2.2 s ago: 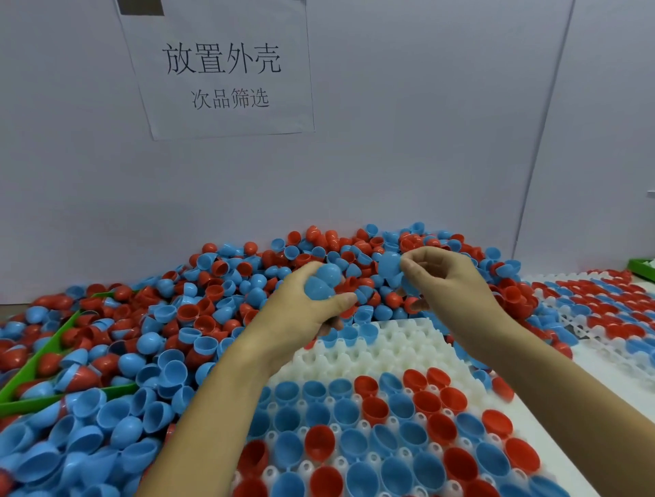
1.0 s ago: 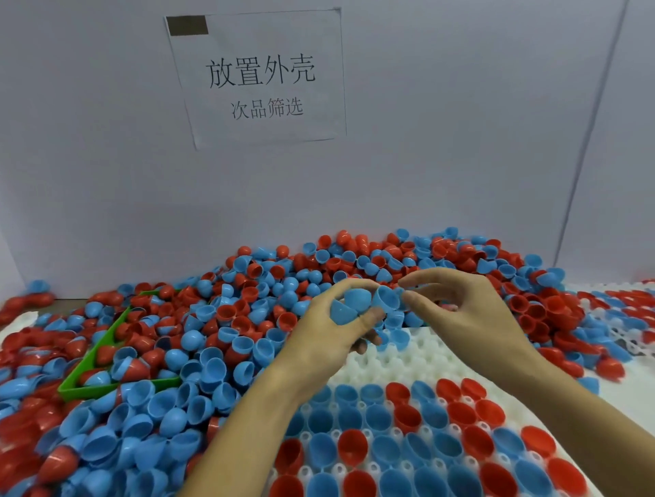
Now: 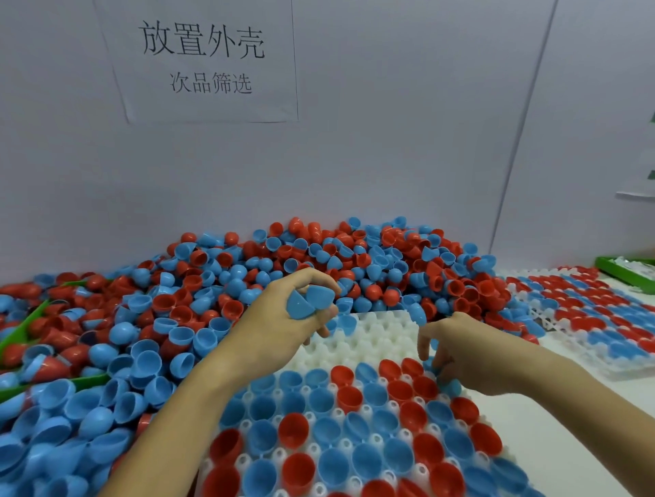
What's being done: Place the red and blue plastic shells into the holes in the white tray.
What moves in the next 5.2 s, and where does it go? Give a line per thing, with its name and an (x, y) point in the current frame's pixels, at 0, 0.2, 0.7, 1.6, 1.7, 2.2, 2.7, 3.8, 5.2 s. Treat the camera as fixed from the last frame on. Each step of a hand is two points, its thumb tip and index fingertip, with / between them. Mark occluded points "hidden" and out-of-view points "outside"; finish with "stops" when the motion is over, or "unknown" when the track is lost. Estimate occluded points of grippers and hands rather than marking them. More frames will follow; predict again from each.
joined pair of blue shells: (443, 378) (443, 377) hidden hidden hidden hidden hidden hidden (442, 365)
joined pair of blue shells: (320, 297) (322, 297) (325, 300) (328, 303) (321, 287) (284, 321) (237, 366) (237, 355) (237, 355)
joined pair of blue shells: (299, 305) (302, 307) (315, 317) (278, 299) (273, 294) (197, 275) (174, 270) (259, 259) (260, 351)
left hand: (339, 305)/(340, 294) (339, 307)/(342, 298) (338, 314)/(343, 290) (315, 298)/(324, 308) (309, 289)/(320, 294) (241, 275)/(216, 286) (221, 264)/(194, 276) (257, 265)/(269, 265) (220, 333)/(223, 309)
right hand: (440, 370)/(414, 356) (432, 356)/(416, 352) (315, 293)/(314, 305) (330, 276)/(318, 270) (327, 274)/(323, 263) (280, 315)/(285, 318) (245, 346)/(246, 342) (269, 267)/(271, 246) (328, 270)/(363, 232)

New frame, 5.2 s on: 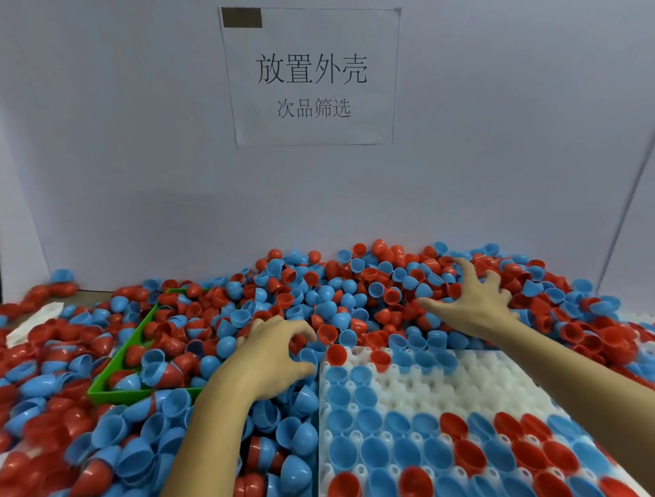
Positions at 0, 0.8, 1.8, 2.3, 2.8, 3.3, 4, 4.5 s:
joined pair of blue shells: hidden hidden hidden (262, 283) (278, 277) (363, 314) (390, 393) (387, 390)
joined pair of red shells: hidden hidden (268, 320) (271, 338) (273, 341) (267, 338) (276, 334) (280, 334)
left hand: (319, 361)/(320, 335) (323, 341)/(323, 327) (247, 267)/(290, 265) (269, 283)/(283, 280) (290, 283)/(302, 281) (290, 287)/(296, 293) (299, 282)/(305, 286) (303, 282)/(309, 288)
right hand: (419, 300)/(456, 261) (434, 295)/(443, 275) (277, 330)/(242, 286) (305, 279)/(279, 258) (296, 279)/(278, 272) (362, 309)/(367, 312) (384, 389)/(406, 388) (384, 378)/(380, 376)

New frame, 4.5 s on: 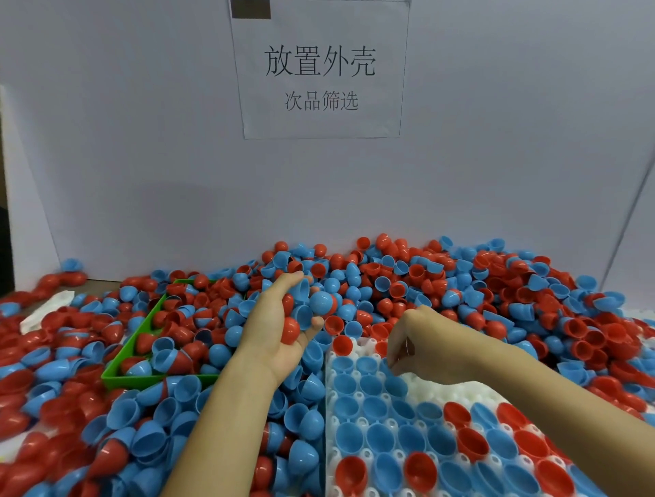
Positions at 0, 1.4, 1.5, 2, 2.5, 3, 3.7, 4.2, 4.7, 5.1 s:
joined pair of red shells: hidden (330, 286) (331, 286) (354, 266) (350, 288) (418, 354) (418, 380) stops
joined pair of blue shells: hidden hidden hidden hidden hidden (323, 304) (338, 301) (349, 295) (363, 283) (355, 298)
joined pair of red shells: (289, 322) (304, 330) (304, 332) (293, 327) (306, 337) (299, 332) (311, 333) (333, 338) (310, 331) (320, 340)
left hand: (311, 272)/(317, 278) (321, 270)/(333, 274) (325, 271)/(328, 273) (314, 278)/(312, 275) (336, 291)/(341, 277) (325, 286)/(329, 274) (339, 286)/(345, 275) (363, 303)/(373, 282) (334, 286)/(335, 281) (352, 285)/(361, 289)
right hand: (389, 366)/(385, 365) (328, 292)/(328, 292) (333, 292)/(332, 291) (365, 257)/(358, 266) (350, 274)/(341, 281) (411, 349)/(413, 354) (411, 339)/(426, 353) (358, 292)/(364, 320) (368, 295)/(372, 304) (365, 302)/(367, 314)

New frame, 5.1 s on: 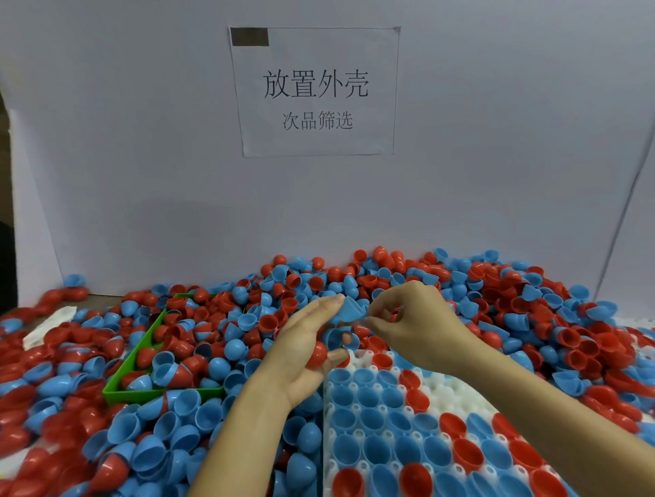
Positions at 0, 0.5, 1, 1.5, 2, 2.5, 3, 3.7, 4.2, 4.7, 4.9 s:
joined pair of blue shells: (351, 310) (401, 330) (437, 396) (438, 390) stops
joined pair of blue shells: (334, 337) (337, 341) (336, 340) (341, 323) (345, 312) (413, 283) (465, 394) stops
joined pair of red shells: (317, 353) (322, 357) (324, 357) (328, 344) (340, 347) (313, 336) (319, 337) (322, 341) (351, 320) (360, 315) (371, 321)
left hand: (347, 298)/(356, 302) (357, 309)/(359, 306) (354, 306)/(360, 306) (339, 293)/(360, 304) (336, 287)/(359, 286) (303, 287)/(325, 288) (311, 286)/(331, 290) (316, 305)/(336, 312) (344, 298)/(354, 295) (349, 306)/(351, 303) (362, 308)/(363, 306)
right hand: (361, 314)/(363, 326) (401, 325)/(402, 333) (443, 383)/(459, 388) (409, 335)/(415, 355) (352, 310)/(349, 320) (413, 289)/(423, 287) (457, 387)/(449, 387) (471, 364)/(478, 374) (458, 371)/(450, 367) (393, 335)/(392, 345) (369, 314)/(368, 323)

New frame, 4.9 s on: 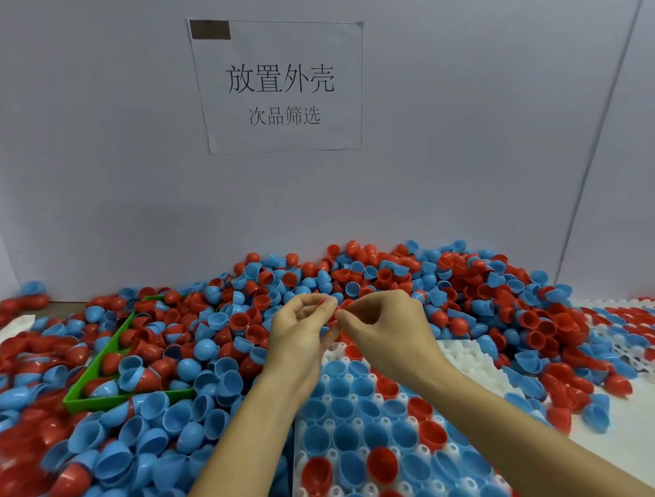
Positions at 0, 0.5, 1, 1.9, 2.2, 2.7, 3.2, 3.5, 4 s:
joined pair of red shells: (338, 313) (398, 306) (454, 383) (450, 376) stops
handful of red and blue shells: hidden hidden hidden hidden hidden hidden hidden (403, 272) (393, 254)
left hand: (330, 301)/(331, 299) (317, 275)/(332, 285) (297, 277)/(314, 283) (305, 291)/(321, 289) (361, 289)/(365, 271) (404, 316)/(417, 265) (408, 305)/(414, 263) (403, 302)/(414, 264) (404, 269)/(392, 245)
right hand: (336, 306)/(336, 315) (398, 301)/(393, 304) (464, 365)/(469, 376) (456, 374)/(443, 374) (449, 358)/(433, 361) (495, 314)/(475, 308) (495, 287)/(475, 280) (495, 286)/(476, 281) (493, 285)/(470, 282)

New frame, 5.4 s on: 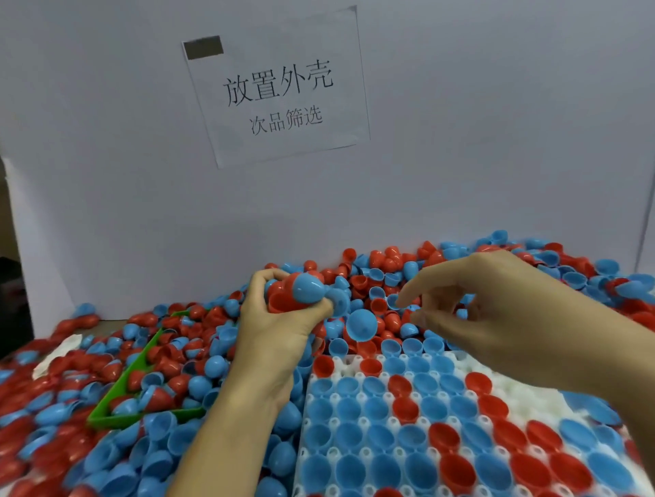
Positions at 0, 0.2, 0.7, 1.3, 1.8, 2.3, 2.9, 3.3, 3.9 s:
handful of red and blue shells: (297, 292) (299, 292) (298, 296) (325, 306) (337, 310) (338, 314) (335, 314) (342, 317) (351, 317)
joined pair of blue shells: (351, 315) (352, 315) (354, 316) (384, 329) (397, 342) (411, 334) (512, 387) (513, 394) (519, 399)
left hand: (334, 299)/(301, 277) (336, 299)/(305, 277) (333, 298)/(305, 277) (358, 301)/(330, 282) (374, 315)/(345, 290) (376, 304)/(350, 282) (368, 304)/(347, 279) (372, 306)/(361, 284) (370, 302)/(369, 289)
right hand: (406, 305)/(390, 308) (443, 291)/(417, 291) (506, 229)/(483, 228) (531, 289)/(509, 292) (393, 335)/(376, 318) (405, 318)/(395, 314) (504, 378)/(498, 374) (507, 387)/(497, 381) (446, 321)/(441, 331)

